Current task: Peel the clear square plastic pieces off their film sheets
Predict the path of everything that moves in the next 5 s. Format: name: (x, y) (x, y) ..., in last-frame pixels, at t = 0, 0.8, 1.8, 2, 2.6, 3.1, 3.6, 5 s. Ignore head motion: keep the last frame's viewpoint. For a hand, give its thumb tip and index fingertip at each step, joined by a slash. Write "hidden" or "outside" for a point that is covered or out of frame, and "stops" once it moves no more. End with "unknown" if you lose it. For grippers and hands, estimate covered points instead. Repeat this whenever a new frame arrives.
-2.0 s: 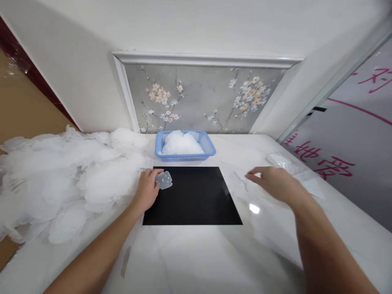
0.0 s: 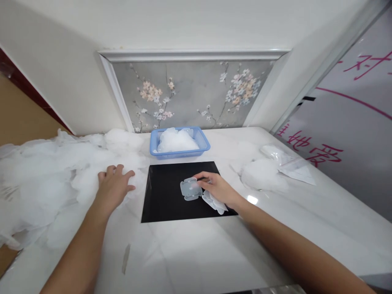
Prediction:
stack of clear plastic pieces: (214, 203) (218, 195) hidden hidden hidden (208, 201) hidden hidden
bunch of clear square plastic pieces: hidden (168, 197) (167, 189) (167, 189) (171, 188) (178, 189) (180, 188) (181, 190)
left hand: (131, 182)/(133, 177) (171, 189)/(172, 191) (171, 186)/(171, 180) (171, 187)/(172, 180) (173, 189)/(174, 178) (176, 194)/(176, 180) (179, 191)/(179, 179) (179, 193)/(181, 182)
right hand: (197, 182)/(192, 181) (198, 180)/(195, 177) (241, 143)/(242, 142) (239, 168)/(240, 164) (235, 171)/(233, 170) (188, 185)/(186, 184) (219, 182)/(212, 164) (267, 200)/(257, 194)

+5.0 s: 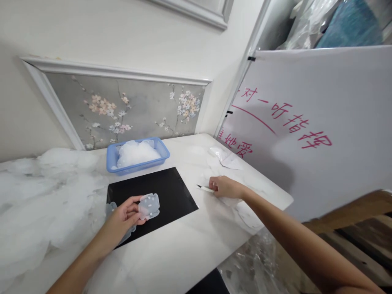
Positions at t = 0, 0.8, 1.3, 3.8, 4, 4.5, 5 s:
white pen-shaped tool: (206, 189) (182, 163) stops
right hand: (218, 196)/(212, 193) (212, 193)/(207, 183) (253, 208)/(247, 196) (256, 190)/(255, 195) (257, 194)/(253, 198) unknown

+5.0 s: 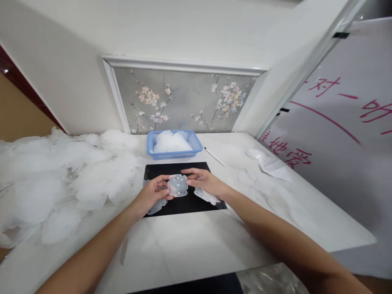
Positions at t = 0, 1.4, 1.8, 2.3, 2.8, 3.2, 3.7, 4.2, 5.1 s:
stack of clear plastic pieces: (207, 196) (195, 197) (196, 199) (214, 185) (217, 179) (214, 189) (214, 189) (202, 197) (196, 179)
bunch of clear square plastic pieces: (177, 185) (172, 189) (172, 191) (169, 185) (169, 184) (170, 184) (169, 183) (173, 186) (155, 183)
left hand: (172, 190)/(174, 178) (166, 174)/(171, 174) (168, 178)/(172, 177) (163, 177)/(168, 175) (161, 173)/(168, 173) (160, 173)/(167, 174) (159, 171)/(168, 173) (161, 171)/(172, 175) (156, 180)/(151, 183)
right hand: (188, 180)/(184, 174) (178, 187)/(180, 182) (181, 187)/(182, 188) (205, 176)/(202, 178) (206, 168)/(205, 169) (198, 180)/(200, 178) (197, 181)/(190, 175) (182, 180)/(182, 181) (176, 169)/(178, 171)

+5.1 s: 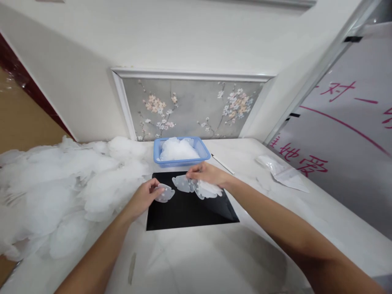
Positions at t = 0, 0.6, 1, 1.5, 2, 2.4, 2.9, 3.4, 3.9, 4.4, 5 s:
stack of clear plastic pieces: (207, 189) (174, 148) hidden hidden hidden hidden hidden hidden hidden hidden hidden
bunch of clear square plastic pieces: (164, 193) (170, 196) (172, 195) (189, 196) (193, 194) (200, 190) (198, 191) hidden hidden hidden hidden
stack of clear plastic pieces: hidden hidden hidden hidden hidden hidden hidden (213, 201) (220, 196) (221, 195) (211, 208)
bunch of clear square plastic pieces: hidden hidden hidden hidden (146, 178) (181, 198) (178, 196) (182, 200) (182, 199) (182, 200) (184, 202)
left hand: (165, 190)/(159, 193) (165, 182)/(170, 188) (165, 179)/(173, 185) (118, 198)/(133, 187) (137, 182)/(144, 186) (181, 197)/(183, 189) (178, 189)/(176, 188) (180, 193)/(185, 186) (179, 192)/(181, 183) (179, 191)/(182, 184) (181, 194)/(187, 185)
right hand: (185, 178)/(187, 180) (170, 143)/(171, 141) (176, 185)/(174, 181) (195, 190)/(192, 189) (197, 187)/(194, 186) (200, 183)/(198, 181) (203, 186)/(199, 182) (196, 187)/(194, 187) (205, 184)/(201, 183) (206, 181)/(201, 181) (192, 192)/(187, 188)

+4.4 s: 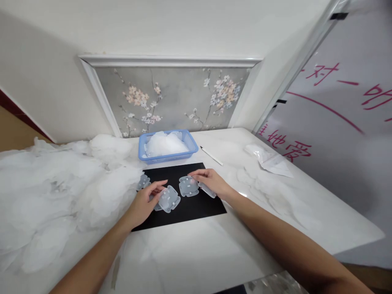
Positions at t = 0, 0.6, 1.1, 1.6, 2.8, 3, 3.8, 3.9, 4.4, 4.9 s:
stack of clear plastic pieces: (207, 189) (197, 205) (206, 197) (206, 197) (197, 200) (191, 211) (195, 209) stops
bunch of clear square plastic pieces: (168, 198) (169, 201) (159, 200) (158, 201) (163, 201) (169, 203) (171, 198) stops
left hand: (163, 191)/(168, 182) (166, 193)/(172, 183) (156, 196)/(161, 185) (155, 199)/(157, 196) (160, 194)/(164, 193) (167, 194)/(169, 194) (174, 204)/(170, 207) (173, 207)/(170, 210) (172, 204)/(173, 208) (172, 204)/(174, 207)
right hand: (192, 177)/(188, 177) (177, 190)/(173, 186) (186, 186)/(184, 183) (187, 185)/(186, 183) (183, 183)/(187, 189) (173, 197)/(172, 192) (177, 190)/(174, 190) stops

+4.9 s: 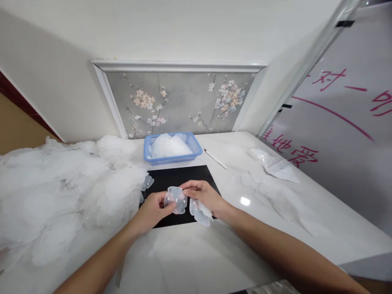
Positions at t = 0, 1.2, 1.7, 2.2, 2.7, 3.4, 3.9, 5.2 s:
stack of clear plastic pieces: (201, 212) (204, 208) (201, 204) (189, 216) (205, 201) (213, 194) (202, 198) (208, 199)
bunch of clear square plastic pieces: (176, 199) (159, 203) (160, 205) (162, 205) (182, 192) (189, 191) hidden hidden
bunch of clear square plastic pieces: hidden hidden hidden hidden (143, 183) (169, 197) (168, 203) (162, 195)
left hand: (176, 204)/(178, 207) (160, 194)/(160, 175) (146, 174)/(162, 174) (150, 178)/(168, 177) (144, 181)/(148, 179) (163, 189)/(168, 180) (167, 196)/(165, 196) (160, 189)/(159, 182)
right hand: (182, 191)/(180, 190) (186, 189)/(184, 190) (188, 187)/(188, 190) (170, 203)/(173, 196) (189, 189)/(188, 187) (196, 183)/(194, 179) (187, 180)/(200, 187) (193, 186)/(194, 185)

